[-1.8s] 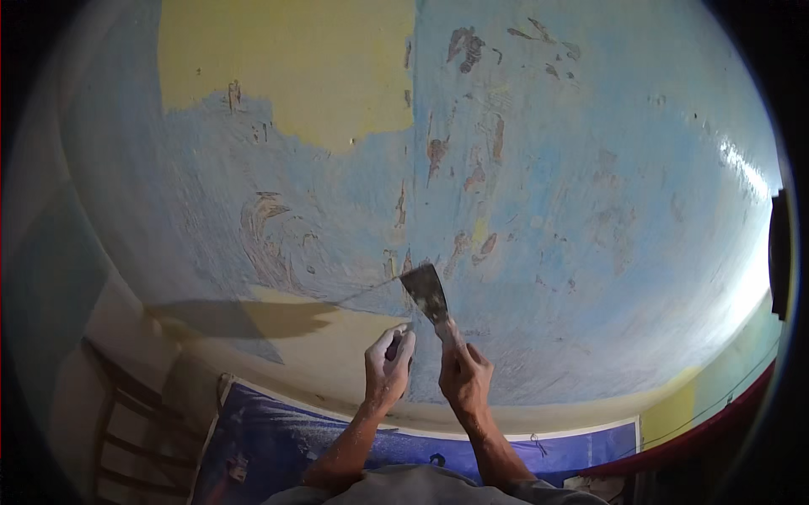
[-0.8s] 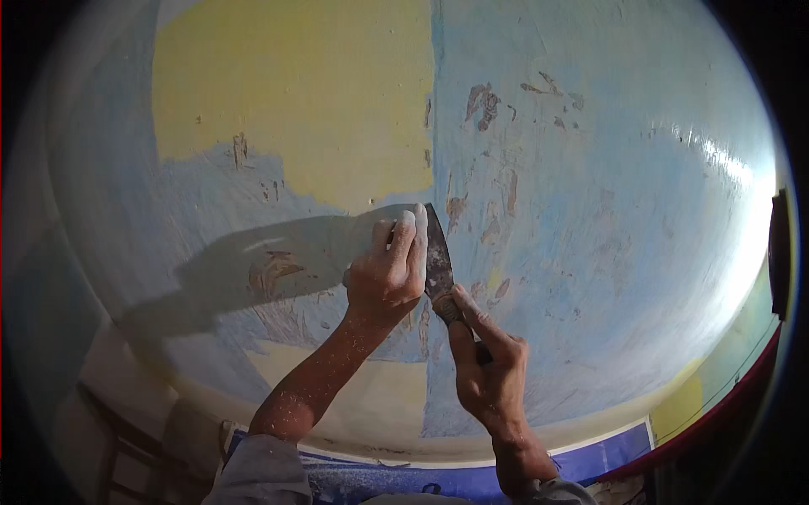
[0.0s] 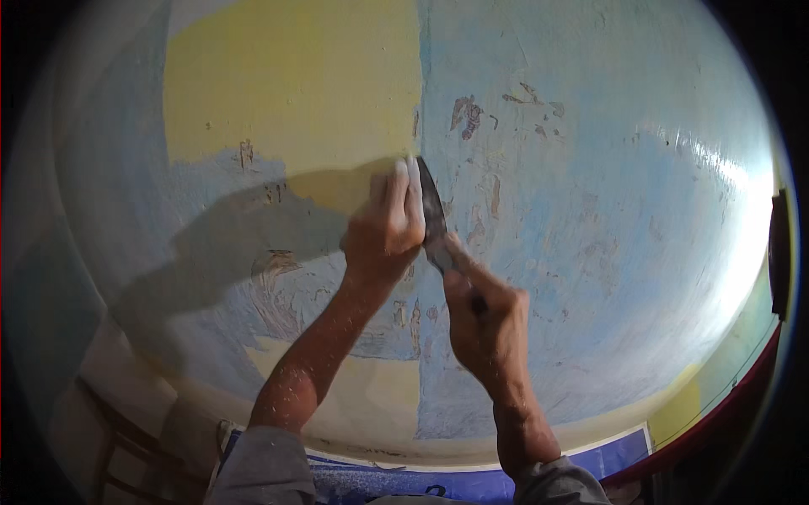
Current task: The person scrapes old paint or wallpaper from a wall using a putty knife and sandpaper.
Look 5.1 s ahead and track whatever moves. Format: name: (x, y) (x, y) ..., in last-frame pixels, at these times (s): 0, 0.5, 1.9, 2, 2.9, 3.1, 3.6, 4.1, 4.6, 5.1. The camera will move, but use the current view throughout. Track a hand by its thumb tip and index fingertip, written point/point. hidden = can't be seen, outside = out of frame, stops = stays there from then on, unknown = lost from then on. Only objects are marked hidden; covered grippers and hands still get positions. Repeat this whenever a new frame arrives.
metal putty knife: (437, 240) (419, 272) (326, 241) (334, 271) (320, 244) (317, 251) (311, 222) (283, 176) (275, 188) (353, 314)
left hand: (404, 203)/(407, 163) (384, 238)/(390, 200) (311, 213)/(312, 176) (320, 234)/(321, 200) (316, 214)/(312, 181) (315, 217)/(307, 181) (308, 196)/(301, 163) (286, 156)/(275, 124) (269, 165)/(262, 133) (310, 307)/(315, 266)
right hand: (459, 283)/(454, 244) (439, 309)/(435, 272) (337, 289)/(337, 244) (341, 311)/(341, 268) (330, 280)/(334, 240) (330, 288)/(332, 247) (329, 269)/(327, 233) (302, 216)/(302, 184) (287, 225)/(288, 189) (371, 354)/(373, 329)

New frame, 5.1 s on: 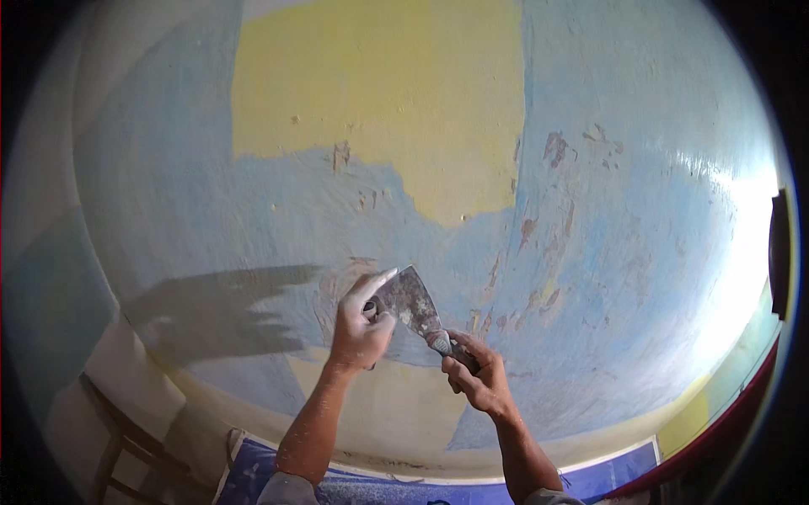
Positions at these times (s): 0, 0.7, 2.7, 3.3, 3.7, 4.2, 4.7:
metal putty knife: (426, 321) (444, 331) (470, 361) (488, 355) (510, 296) (492, 239) (516, 230)
brown sandpaper sheet: (373, 309) (408, 377) (436, 381) (458, 336) (458, 306) (450, 246) (456, 271)
left hand: (385, 313)/(393, 273) (421, 312)/(425, 311) (418, 328)/(428, 306) (447, 333)/(440, 316) (455, 305)/(456, 279) (457, 251)/(447, 227) (441, 261)/(437, 238)
right hand: (445, 358)/(443, 335) (447, 374)/(458, 327) (450, 392)/(449, 374) (463, 365)/(475, 352) (483, 319)/(471, 311) (466, 263)/(470, 258) (491, 273)/(498, 275)

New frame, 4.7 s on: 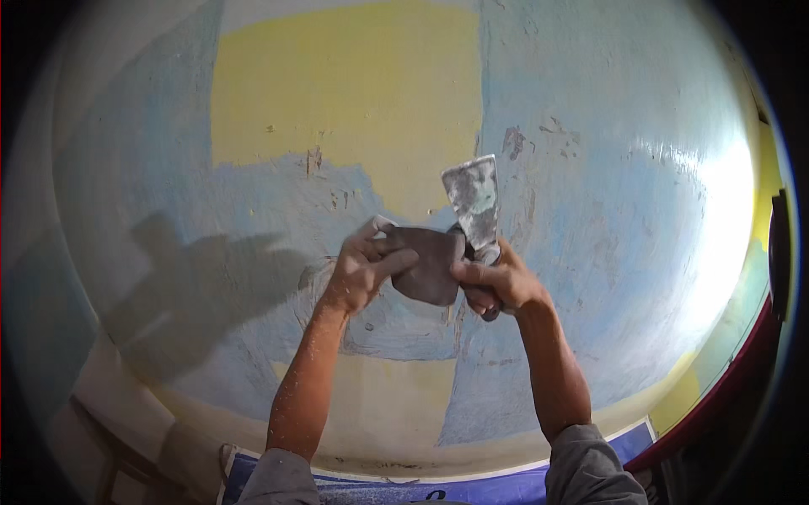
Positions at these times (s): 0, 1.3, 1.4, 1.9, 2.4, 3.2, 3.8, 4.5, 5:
metal putty knife: (478, 221) (430, 125) (458, 134) (433, 194) (459, 249) (478, 253) (490, 261) (456, 229) (448, 227)
brown sandpaper sheet: (425, 264) (422, 204) (424, 203) (420, 204) (420, 207) (427, 207) (424, 209) stops
left hand: (410, 256)/(405, 235) (427, 247)/(426, 177) (443, 249)/(428, 179) (414, 232)/(390, 157) (398, 243)/(395, 155) (398, 247)/(409, 160) unknown
right hand: (457, 262)/(464, 264) (442, 147)/(465, 93) (463, 164)/(494, 112) (434, 226)/(431, 186) (450, 283)/(459, 238) (490, 280)/(479, 246) (504, 286)/(488, 251) (488, 263)/(461, 228) (480, 269)/(457, 231)

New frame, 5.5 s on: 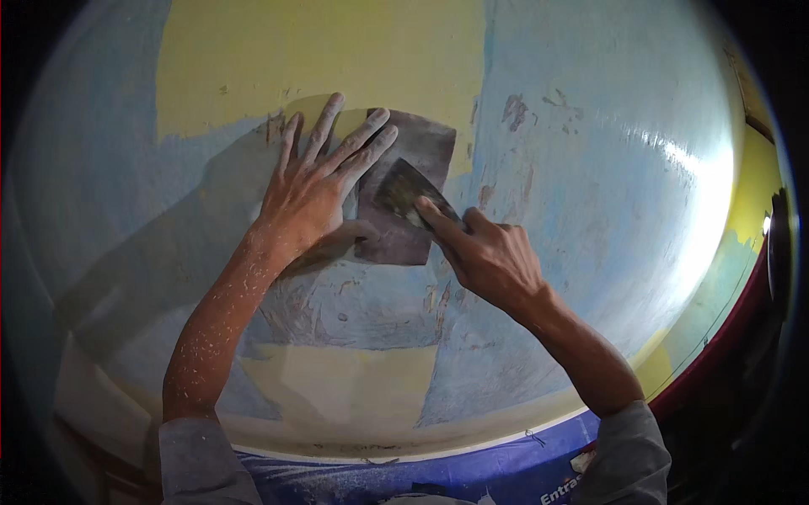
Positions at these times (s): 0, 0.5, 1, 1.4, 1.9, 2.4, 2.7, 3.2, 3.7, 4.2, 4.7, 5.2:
metal putty knife: (420, 202) (460, 246) (442, 183) (463, 223) (462, 203) (438, 186) (468, 271) (469, 273) (454, 277) (454, 218) (465, 232) (454, 211)
brown sandpaper sheet: (403, 184) (406, 182) (414, 178) (418, 178) (425, 169) (409, 177) (424, 178) (424, 175) (429, 213) (429, 196) stops
left hand: (371, 234)/(395, 132) (374, 234)/(397, 128) (386, 229)/(402, 120) (380, 230)/(403, 117) (384, 223)/(414, 107) (376, 229)/(401, 111) (379, 227)/(412, 111) (379, 229)/(400, 98) (385, 231)/(424, 138) (387, 248)/(431, 174) (395, 246)/(436, 165) (392, 248)/(434, 166)
right hand: (459, 247)/(433, 207) (488, 263)/(475, 237) (465, 219)/(444, 175) (478, 257)/(463, 208) (470, 247)/(463, 196) (458, 246)/(449, 195) (475, 301)/(471, 258) (470, 308)/(477, 264) (459, 311)/(461, 274) (451, 260)/(455, 217) (460, 285)/(470, 240) (455, 275)/(464, 230)

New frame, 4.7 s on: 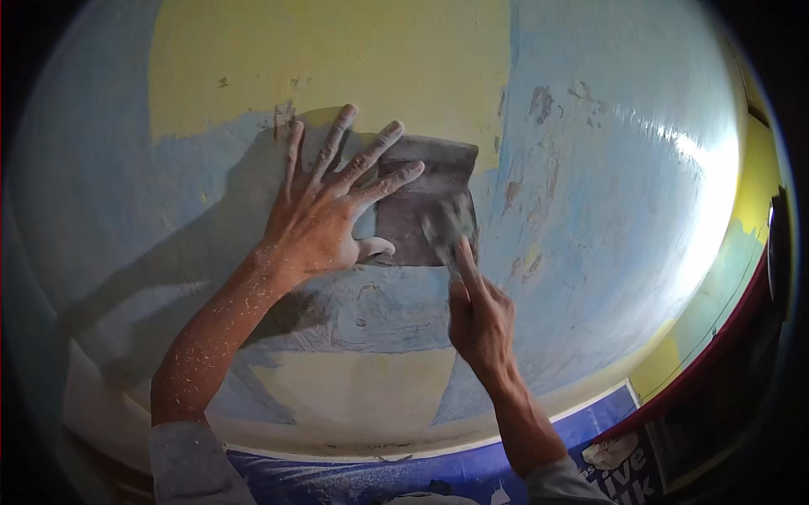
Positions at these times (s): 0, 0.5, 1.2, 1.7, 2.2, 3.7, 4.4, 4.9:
metal putty knife: (455, 236) (445, 214) (443, 293) (459, 220) (450, 242) (447, 302) (451, 257) (454, 248)
brown sandpaper sheet: (423, 201) (418, 200) (421, 195) (428, 182) (428, 192) (435, 192) (437, 191) (436, 198)
left hand: (382, 252)/(418, 169) (379, 253)/(417, 169) (380, 249)/(418, 164) (391, 245)/(413, 158) (390, 247)/(417, 160) (394, 257)/(427, 163) (396, 261)/(432, 169) (398, 214)/(431, 172)
right hand: (451, 290)/(459, 244) (447, 280)/(454, 234) (447, 332)/(451, 295) (455, 272)/(461, 226) (448, 291)/(451, 248) (441, 333)/(450, 301) (461, 273)/(461, 293) (446, 293)/(454, 252)

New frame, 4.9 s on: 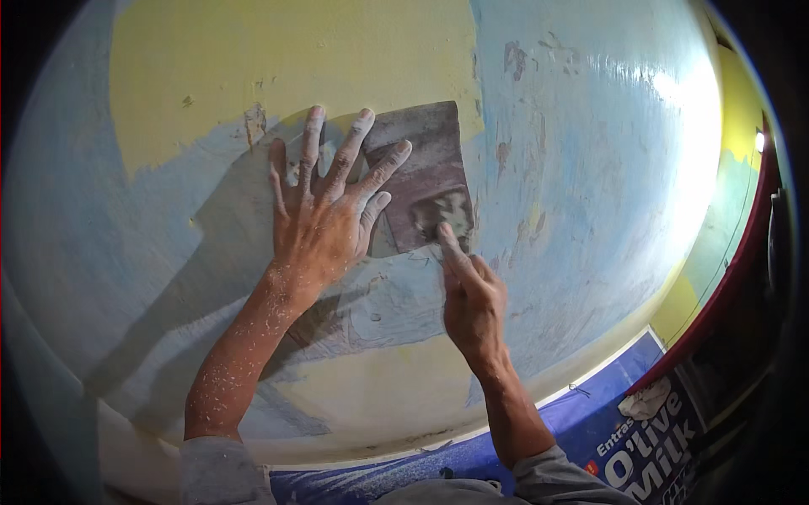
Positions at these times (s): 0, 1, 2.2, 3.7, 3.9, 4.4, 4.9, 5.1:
metal putty knife: (446, 226) (450, 242) (452, 278) (451, 270) (435, 222) (432, 215) (451, 237) (458, 270)
left hand: (381, 202)/(406, 153) (386, 203)/(406, 156) (382, 194)/(403, 146) (397, 206)/(387, 159) (424, 217)/(394, 156) (422, 213)/(399, 153) (407, 207)/(413, 164) (397, 199)/(410, 162)
right hand: (448, 273)/(447, 229) (451, 292)/(456, 249) (453, 310)/(455, 275) (461, 275)/(454, 308) (442, 233)/(441, 267) (430, 263)/(435, 219) (449, 279)/(445, 239) (458, 308)/(454, 271)

